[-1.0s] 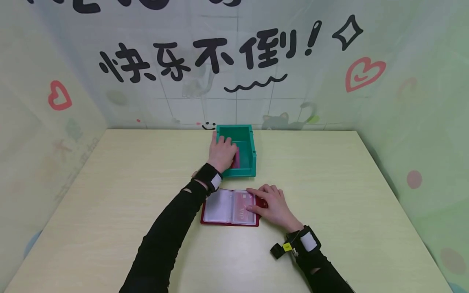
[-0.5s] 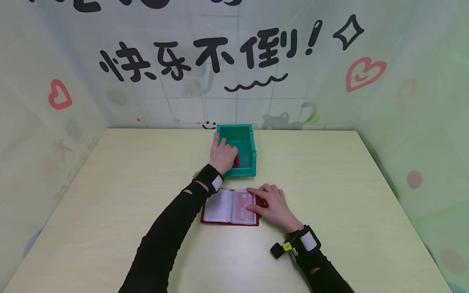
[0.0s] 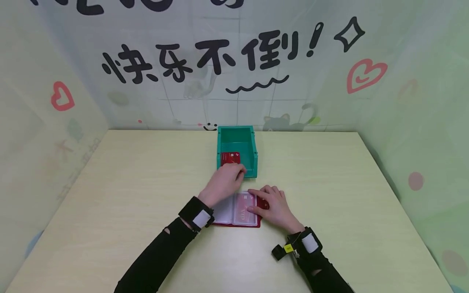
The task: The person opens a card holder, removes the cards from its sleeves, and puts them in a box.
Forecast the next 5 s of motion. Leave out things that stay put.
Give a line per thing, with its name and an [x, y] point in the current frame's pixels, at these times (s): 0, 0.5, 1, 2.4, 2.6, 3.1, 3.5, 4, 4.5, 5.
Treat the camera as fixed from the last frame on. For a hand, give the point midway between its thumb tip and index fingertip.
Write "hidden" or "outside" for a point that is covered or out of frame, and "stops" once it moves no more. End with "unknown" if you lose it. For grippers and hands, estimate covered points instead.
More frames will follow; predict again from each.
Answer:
left hand: [242, 174] [238, 187] [233, 181] [234, 193] [234, 194] [234, 195] [234, 197] [232, 197] [229, 200] [229, 201]

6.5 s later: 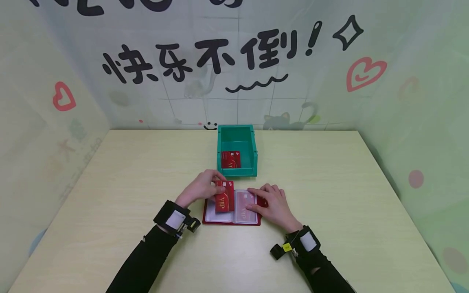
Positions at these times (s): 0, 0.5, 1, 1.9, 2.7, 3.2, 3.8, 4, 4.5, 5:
red VIP card: [225, 196] [229, 180] [231, 161] [235, 157] [231, 160] stops
left hand: [223, 184] [228, 168] [230, 150] [234, 149] [233, 155] [238, 184] [235, 183] [233, 183] [225, 194] [233, 194]

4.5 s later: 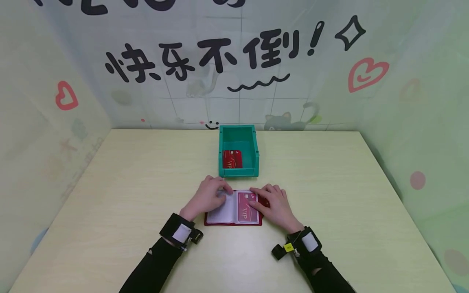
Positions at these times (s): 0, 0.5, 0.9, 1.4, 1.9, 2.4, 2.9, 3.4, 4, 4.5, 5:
red VIP card: [248, 207] [247, 207] [246, 206] [246, 206] [246, 206] [246, 206] [246, 206] [246, 205] [241, 204] [236, 204] [225, 201]

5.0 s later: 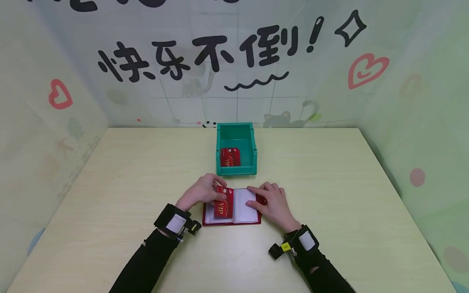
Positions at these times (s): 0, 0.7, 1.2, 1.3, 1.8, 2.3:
red VIP card: [224, 203] [227, 165] [232, 151] [233, 152] [235, 154] hidden
left hand: [223, 189] [226, 155] [234, 142] [235, 143] [235, 148] unknown

